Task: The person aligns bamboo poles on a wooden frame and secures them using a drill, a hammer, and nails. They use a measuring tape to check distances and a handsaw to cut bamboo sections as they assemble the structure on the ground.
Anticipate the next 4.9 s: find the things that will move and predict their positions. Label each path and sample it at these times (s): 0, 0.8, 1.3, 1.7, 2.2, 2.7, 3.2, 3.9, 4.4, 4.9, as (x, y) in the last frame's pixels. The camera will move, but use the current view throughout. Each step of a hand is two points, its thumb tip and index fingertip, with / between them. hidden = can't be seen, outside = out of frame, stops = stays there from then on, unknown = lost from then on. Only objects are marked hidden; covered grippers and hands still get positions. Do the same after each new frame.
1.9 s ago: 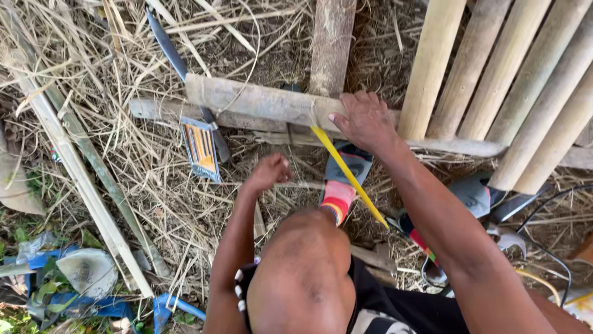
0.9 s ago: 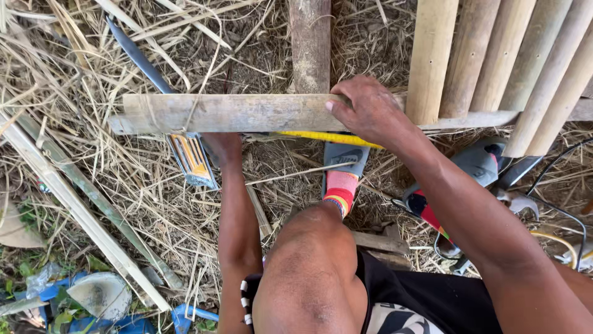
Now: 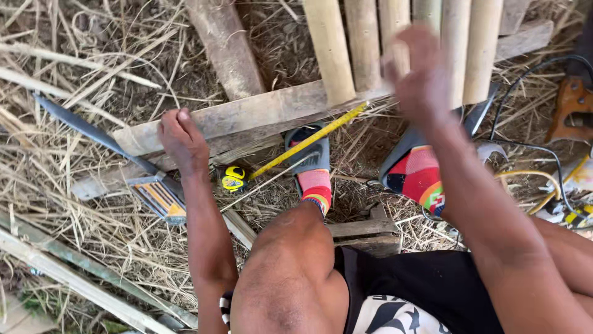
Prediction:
weathered bamboo crosspiece: (273, 108) (333, 109) (349, 102) (584, 19) stops
greenish bamboo slat: (427, 13) (427, 13) (427, 13) (427, 13) (427, 13) (427, 13) (427, 13) outside outside outside
left hand: (183, 114)/(184, 114) (194, 113)/(190, 112) (204, 102)/(206, 109) (333, 52)/(333, 55) (362, 47)/(360, 41) (404, 45)/(395, 42) (414, 38)/(403, 40) (409, 46)/(405, 38) (404, 45)/(397, 41) (409, 42)/(400, 38)
right hand: (393, 62)/(401, 44) (502, 53)/(529, 43) (478, 25)/(488, 12) (450, 24)/(471, 19) (466, 67)/(474, 59) (419, 42)/(440, 36) (419, 42)/(437, 33) (430, 82)/(444, 76) (431, 91)/(418, 101) (423, 84)/(409, 97)

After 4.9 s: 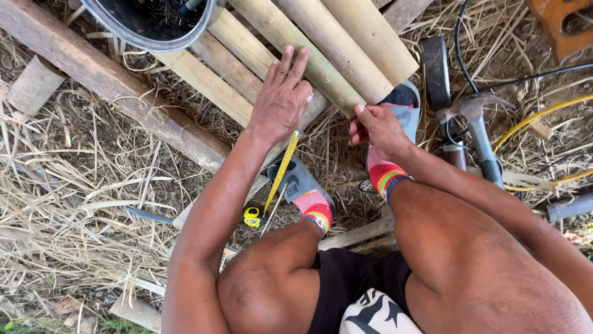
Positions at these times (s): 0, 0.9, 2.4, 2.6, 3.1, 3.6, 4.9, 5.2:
greenish bamboo slat: (295, 46) (292, 40) (305, 55) (301, 55) (302, 56) (296, 55) (323, 77) (323, 77)
claw hammer with gray handle: (482, 139) (482, 139) (482, 139) (482, 139) (482, 139) (482, 139) (422, 133) (423, 134)
left hand: (309, 97)/(300, 98) (308, 97)/(299, 100) (322, 87)/(319, 82) (320, 84)/(317, 81) (320, 86)/(317, 80) (323, 87)/(320, 80) (334, 91)/(308, 59) (335, 91)/(309, 60)
right hand: (359, 108)/(355, 122) (355, 114)/(353, 122) (353, 108)/(354, 117) (351, 110)/(353, 119) (349, 109)/(350, 118) (354, 109)/(355, 116) (420, 148)/(438, 137) (419, 151)/(437, 141)

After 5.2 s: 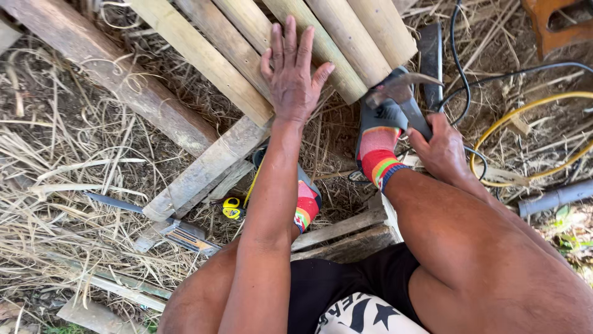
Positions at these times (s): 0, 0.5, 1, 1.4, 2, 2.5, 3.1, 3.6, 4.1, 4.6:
pale yellow bamboo slat: (248, 23) (248, 23) (248, 23) (248, 23) (248, 23) (248, 23) (248, 23) (290, 55) (276, 65) (279, 36)
claw hammer with gray handle: (415, 114) (422, 117) (442, 98) (380, 68) (396, 75) (383, 74) (412, 58) (420, 53) (421, 53) (420, 48)
left hand: (332, 63)/(308, 25) (333, 64)/(308, 26) (337, 84)/(298, 28) (341, 85)/(300, 28) (341, 94)/(306, 33) (337, 100)/(308, 31) (320, 93)/(304, 84) (277, 44)/(272, 15) (266, 76)/(271, 46) (309, 80)/(306, 86)
right hand: (410, 132)/(427, 123) (423, 149)/(432, 139) (442, 138)/(457, 123) (400, 112)/(415, 99) (408, 104)/(426, 95) (403, 111)/(417, 100) (410, 91)/(420, 90) (413, 85)/(424, 83) stops

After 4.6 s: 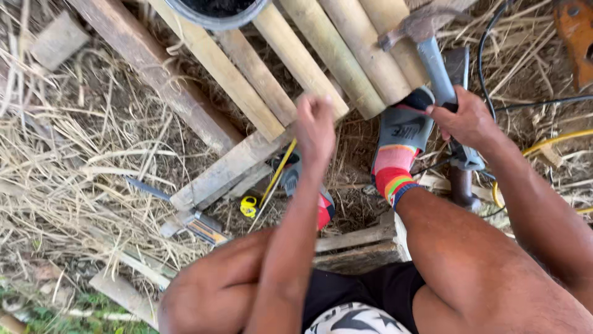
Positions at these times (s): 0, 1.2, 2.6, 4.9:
pale yellow bamboo slat: (298, 60) (320, 71) (324, 78) (314, 80)
claw hammer with gray handle: (438, 76) (447, 75) (452, 83) (440, 85)
left hand: (326, 98)/(324, 103) (353, 119)/(366, 115) (356, 122)/(364, 115) (287, 48)/(286, 48)
right hand: (428, 111)/(439, 107) (436, 107)/(446, 105) (442, 110)/(456, 111) (438, 121)/(457, 117)

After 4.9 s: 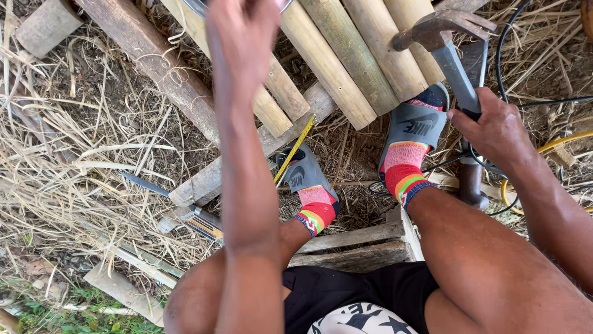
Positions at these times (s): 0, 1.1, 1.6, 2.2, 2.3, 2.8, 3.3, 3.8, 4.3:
brownish bamboo slat: (285, 90) (285, 90) (285, 90) (285, 90) (285, 90) (285, 90) (284, 89) (288, 74) (308, 81)
claw hammer with gray handle: (457, 77) (461, 79) (406, 100) (403, 84) (406, 89) (419, 82) (434, 87) (432, 83) (437, 81)
left hand: (301, 28)/(300, 28) (353, 110)/(309, 51) (357, 112)/(311, 49) (357, 112)/(313, 48) (355, 109)/(313, 46) (348, 107)/(308, 52) (270, 42)/(241, 30) (285, 53)/(242, 43) (313, 76)/(286, 70)
right hand: (452, 115)/(471, 112) (453, 115)/(473, 104) (419, 124)/(437, 108) (412, 111)/(433, 99) (415, 119)/(435, 103) (420, 114)/(438, 106) (431, 117)/(445, 121) (428, 113)/(443, 111) (431, 111)/(449, 114)

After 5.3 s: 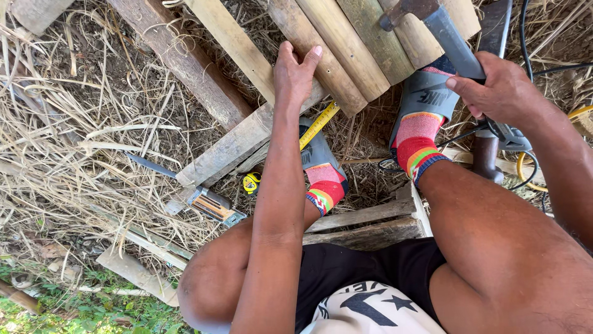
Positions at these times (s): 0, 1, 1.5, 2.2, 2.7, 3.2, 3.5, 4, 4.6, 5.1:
claw hammer with gray handle: (456, 48) (457, 45) (451, 50) (455, 39) (461, 38) (462, 39) (457, 51) (440, 115) (426, 102) (435, 77)
right hand: (450, 82)/(466, 88) (450, 81)/(467, 87) (448, 83)/(461, 87) (449, 78)/(466, 82) (455, 76)/(473, 78) (456, 78)/(476, 81) (460, 87)/(483, 81) (461, 130)/(466, 118) (442, 123)/(455, 107) (428, 104)/(437, 86)

